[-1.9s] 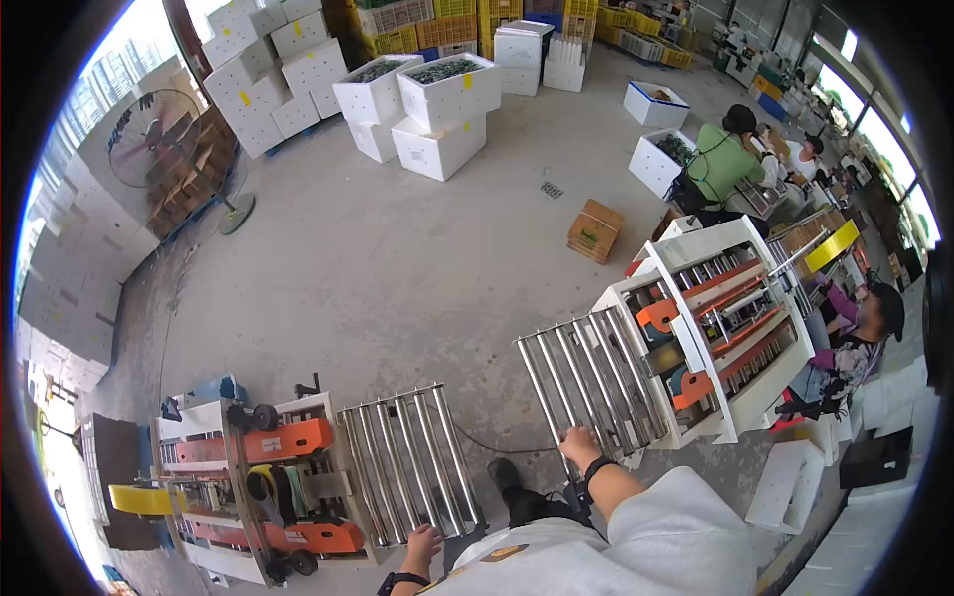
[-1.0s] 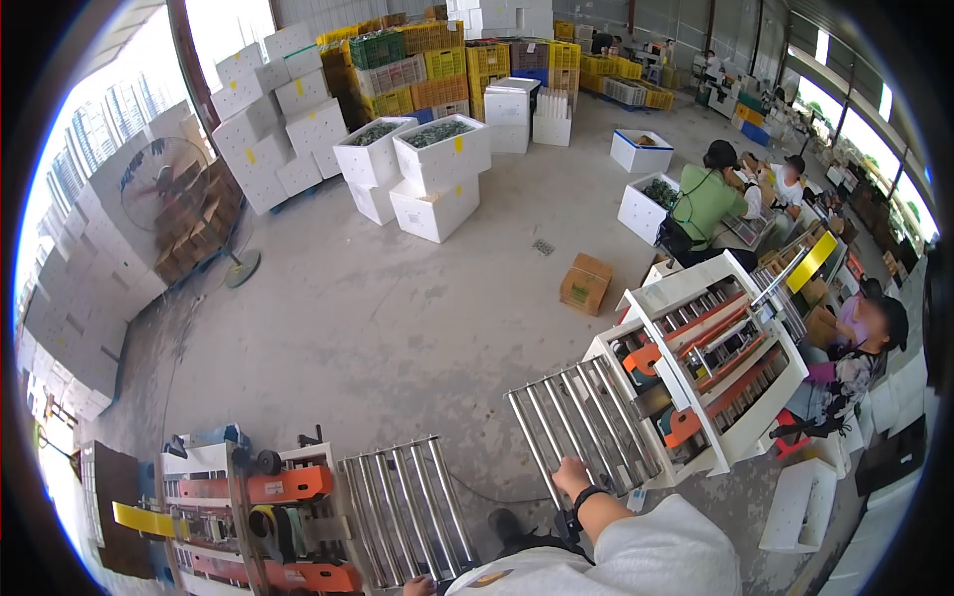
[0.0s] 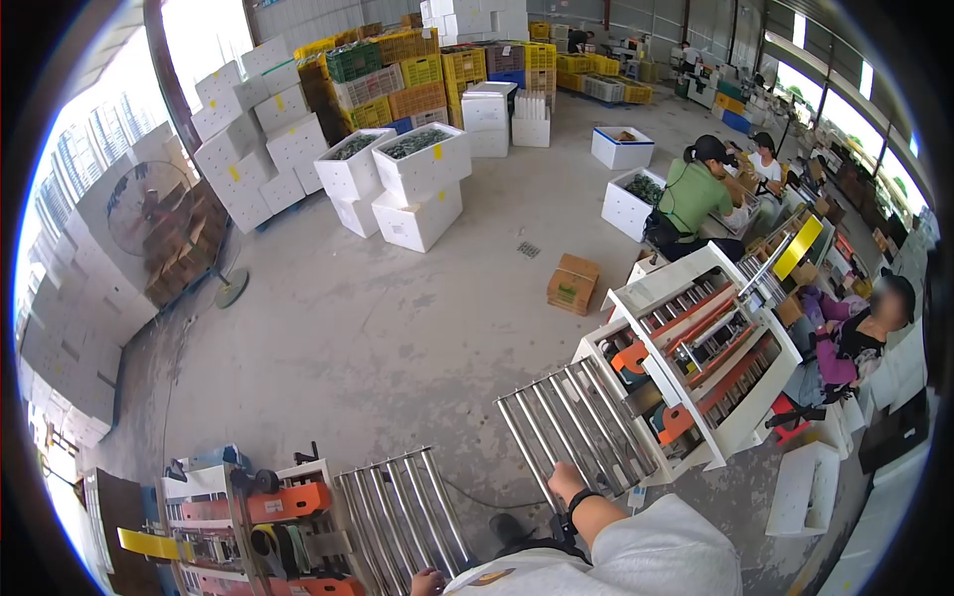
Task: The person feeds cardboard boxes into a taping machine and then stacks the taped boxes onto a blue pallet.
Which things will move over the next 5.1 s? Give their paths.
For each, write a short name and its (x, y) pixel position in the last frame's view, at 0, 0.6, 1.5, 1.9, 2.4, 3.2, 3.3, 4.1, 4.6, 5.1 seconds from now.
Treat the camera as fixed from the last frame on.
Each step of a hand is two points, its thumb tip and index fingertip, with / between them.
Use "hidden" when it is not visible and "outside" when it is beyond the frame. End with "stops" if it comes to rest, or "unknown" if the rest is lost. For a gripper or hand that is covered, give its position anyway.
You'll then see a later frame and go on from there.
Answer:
small cardboard box with green print: hidden hidden hidden hidden hidden hidden hidden (626, 400) (615, 413) (422, 544)
left hand: (439, 574)/(440, 573) (436, 572)/(430, 569) (434, 573)/(433, 573) (434, 575)/(431, 572) (434, 576)/(430, 574) (434, 578)/(433, 577) (434, 578)/(433, 577) (437, 584)/(431, 579) (442, 572)/(435, 566) (434, 565)/(387, 543)
right hand: (554, 479)/(558, 469) (545, 472)/(554, 463) (544, 475)/(549, 466) (546, 475)/(550, 466) (544, 478)/(546, 467) (544, 482)/(544, 473) (543, 483)/(543, 473) (601, 430)/(600, 390) (620, 434)/(596, 398) (449, 541)/(419, 506)

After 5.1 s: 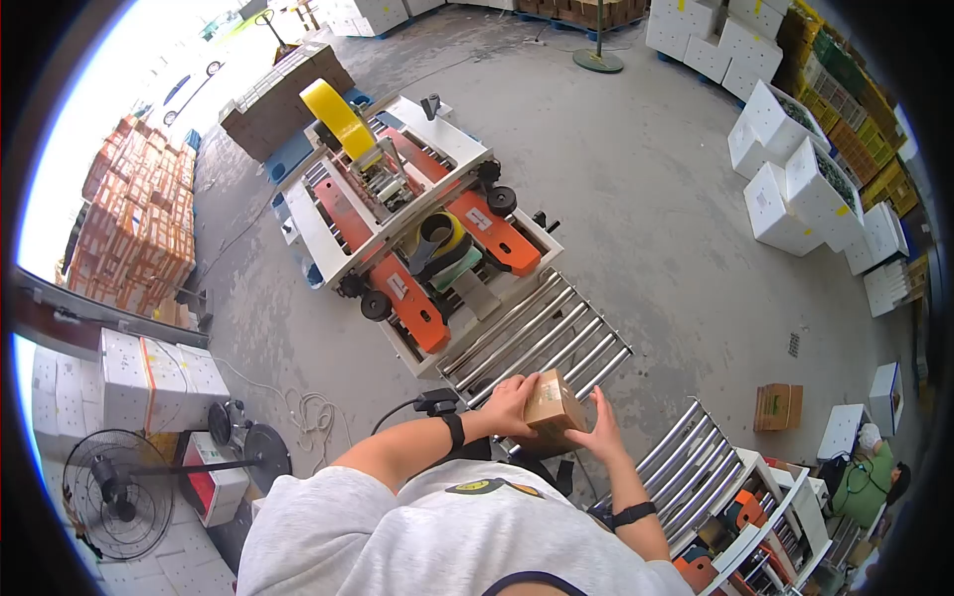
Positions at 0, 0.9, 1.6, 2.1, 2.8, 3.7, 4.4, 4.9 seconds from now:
small cardboard box with green print: (553, 413) (494, 312) (485, 303) hidden hidden hidden hidden hidden
small cardboard box with green print: hidden hidden hidden hidden (707, 516) (723, 522) (679, 492) (529, 374)
left hand: (533, 434)/(536, 377) (477, 340)/(477, 341) (468, 331)/(470, 334) (476, 372)/(477, 373) (491, 411)/(488, 404) (489, 421)/(487, 411) (536, 442)/(548, 430) (508, 379)/(494, 361)
right hand: (567, 438)/(593, 392) (514, 305)/(533, 300) (509, 299)/(527, 288) (575, 381)/(583, 373) (625, 450)/(635, 443) (682, 517)/(727, 495) (679, 503)/(706, 473) (541, 378)/(574, 346)

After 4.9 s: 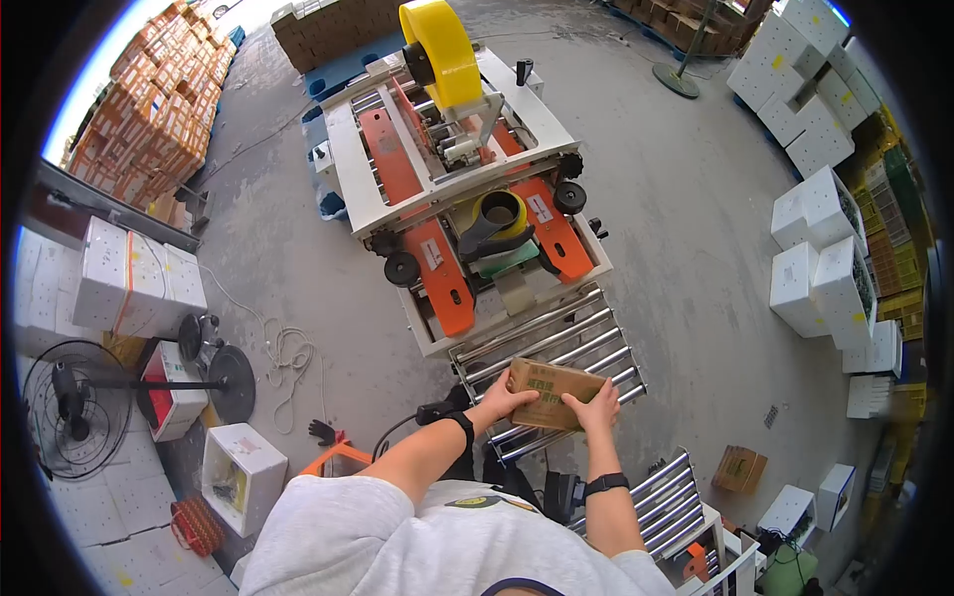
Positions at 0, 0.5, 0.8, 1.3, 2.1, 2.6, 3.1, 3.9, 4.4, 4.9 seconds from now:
small cardboard box with green print: (555, 395) (529, 312) (518, 287) hidden hidden hidden hidden hidden hidden hidden
small cardboard box with green print: hidden hidden hidden (684, 565) (679, 559) (593, 415) (528, 306) hidden hidden hidden
left hand: (534, 395)/(518, 368) (504, 333)/(502, 335) (498, 321)/(494, 328) (496, 411)/(491, 403) (535, 440)/(537, 423) (550, 434)/(552, 380) (501, 332)/(499, 335) (478, 407)/(471, 400) (510, 420)/(506, 407) (514, 435)/(512, 420)
right hand: (564, 400)/(603, 376) (550, 316)/(573, 309) (545, 297)/(567, 289) (612, 439)/(632, 427) (645, 571)/(683, 549) (570, 432)/(595, 385) (557, 326)/(570, 319) (619, 461)/(632, 458) (622, 531)/(637, 528) (638, 562)/(655, 559)

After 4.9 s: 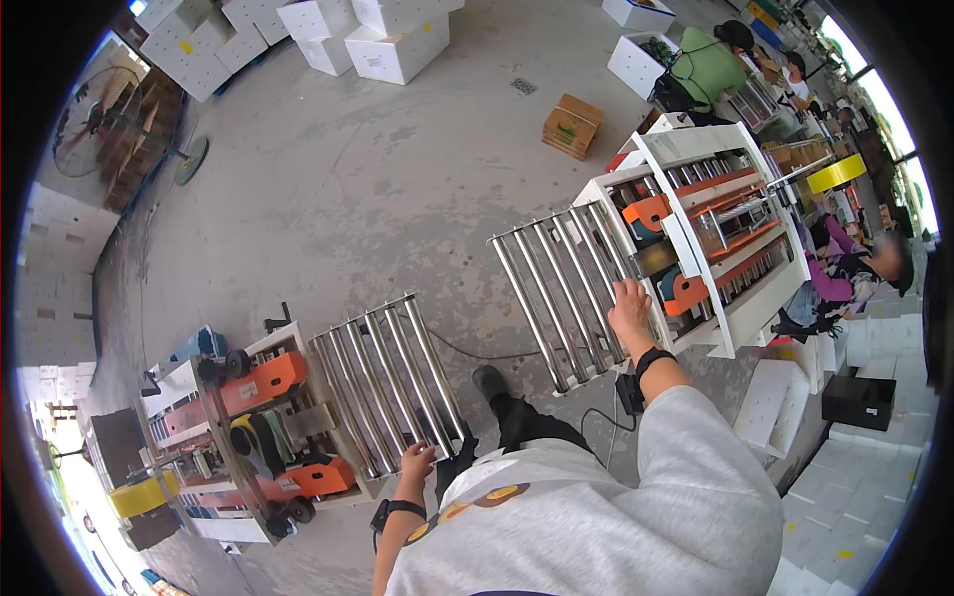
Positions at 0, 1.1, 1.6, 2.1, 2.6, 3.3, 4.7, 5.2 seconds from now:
small cardboard box with green print: hidden (626, 269) (424, 398) (360, 417) (323, 420) hidden hidden hidden
small cardboard box with green print: hidden hidden hidden hidden hidden hidden (665, 266) (627, 269)
left hand: (433, 447)/(425, 441) (433, 453)/(420, 445) (443, 438)/(389, 423) (366, 446)/(353, 449) (343, 447)/(350, 450) (405, 461)/(406, 458) (419, 462)/(414, 454) (442, 444)/(429, 433)
right hand: (617, 308)/(617, 285) (632, 292)/(623, 240) (447, 418)/(397, 391) (355, 405)/(361, 358) (328, 410)/(317, 382) (404, 371)/(399, 351) (655, 305)/(654, 265) (626, 294)/(616, 242)

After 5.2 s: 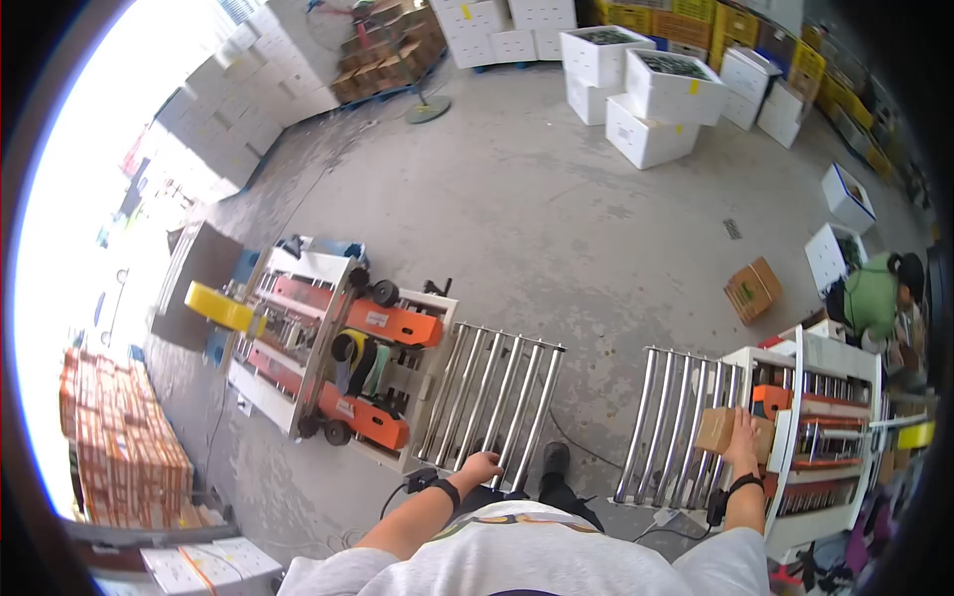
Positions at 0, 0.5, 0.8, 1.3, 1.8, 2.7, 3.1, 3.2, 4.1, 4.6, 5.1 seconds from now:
small cardboard box with green print: (733, 434) (510, 427) (470, 408) (243, 317) stops
left hand: (503, 473)/(498, 459) (500, 463)/(480, 439) (448, 429)/(445, 431) (417, 412)/(427, 419) (447, 489)/(443, 484) (501, 462)/(500, 454) (478, 476)/(476, 468) (482, 475)/(478, 466) (333, 579)/(333, 579) (246, 492)/(251, 493) (215, 384)/(217, 379)
right hand: (719, 454)/(738, 408) (509, 435)/(485, 398) (484, 400)/(499, 377) (428, 363)/(438, 345) (621, 424)/(632, 412) (656, 466)/(662, 468) (648, 468)/(660, 465) (640, 468)/(657, 463) (357, 491)/(362, 480) (235, 456)/(241, 452) (208, 354)/(210, 350)

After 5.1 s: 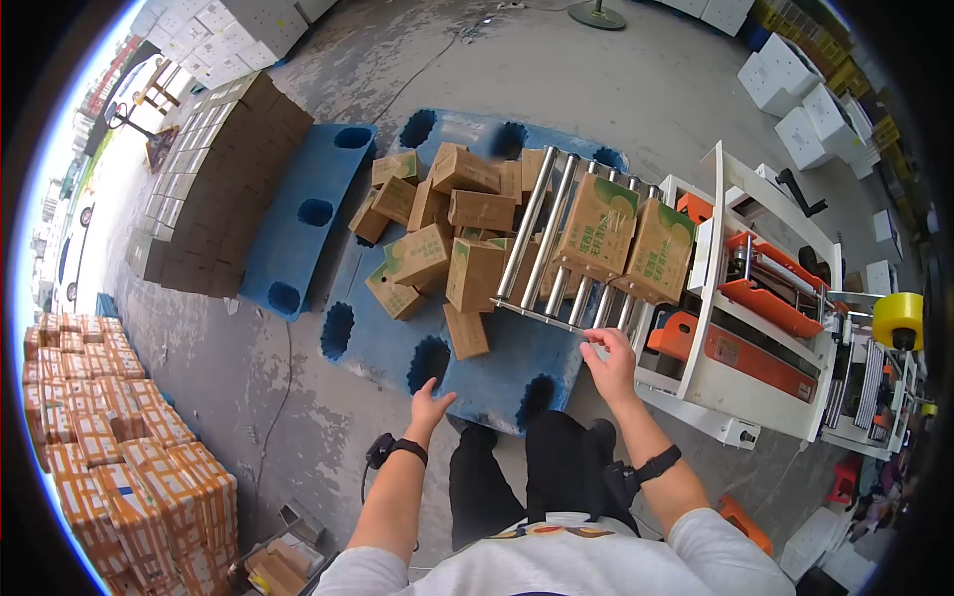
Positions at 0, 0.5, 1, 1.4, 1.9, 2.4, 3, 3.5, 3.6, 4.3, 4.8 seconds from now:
small cardboard box with green print: (599, 226) (599, 226) (599, 226) (594, 232) (393, 298) (178, 213) (177, 187) (177, 187) (177, 187) hidden hidden
small cardboard box with green print: (657, 252) (657, 242) (649, 242) (640, 222) (389, 265) (150, 188) (172, 159) (182, 158) (182, 158) hidden hidden
small cardboard box with green print: (475, 274) (475, 273) (515, 179) (550, 196) (363, 277) (159, 243) (163, 224) (163, 224) (163, 224) hidden hidden
small cardboard box with green print: (392, 292) (392, 292) (392, 292) (392, 292) (392, 292) (392, 292) (392, 292) (392, 292) (392, 292) (396, 292) (350, 258)
small cardboard box with green print: (419, 256) (419, 256) (419, 256) (419, 256) (419, 256) (419, 256) (419, 256) (419, 256) (419, 256) (419, 253) (389, 267)
left hand: (455, 396)/(434, 380) (471, 292)/(455, 258) (518, 201)/(489, 155) (535, 163)/(531, 153) (317, 251)/(332, 246) (131, 250)/(144, 252) (143, 216)/(148, 220) (189, 273)/(199, 274) (201, 277)/(212, 277) (373, 293)/(399, 279) (350, 273)/(344, 244)
right hand: (585, 350)/(590, 338) (658, 278)/(677, 282) (641, 270)/(666, 273) (651, 259)/(665, 262) (433, 297)/(466, 278) (171, 180)/(186, 162) (177, 156)/(184, 140) (282, 328)/(294, 333) (308, 382)/(324, 393) (423, 257)/(451, 239) (380, 291)/(385, 256)

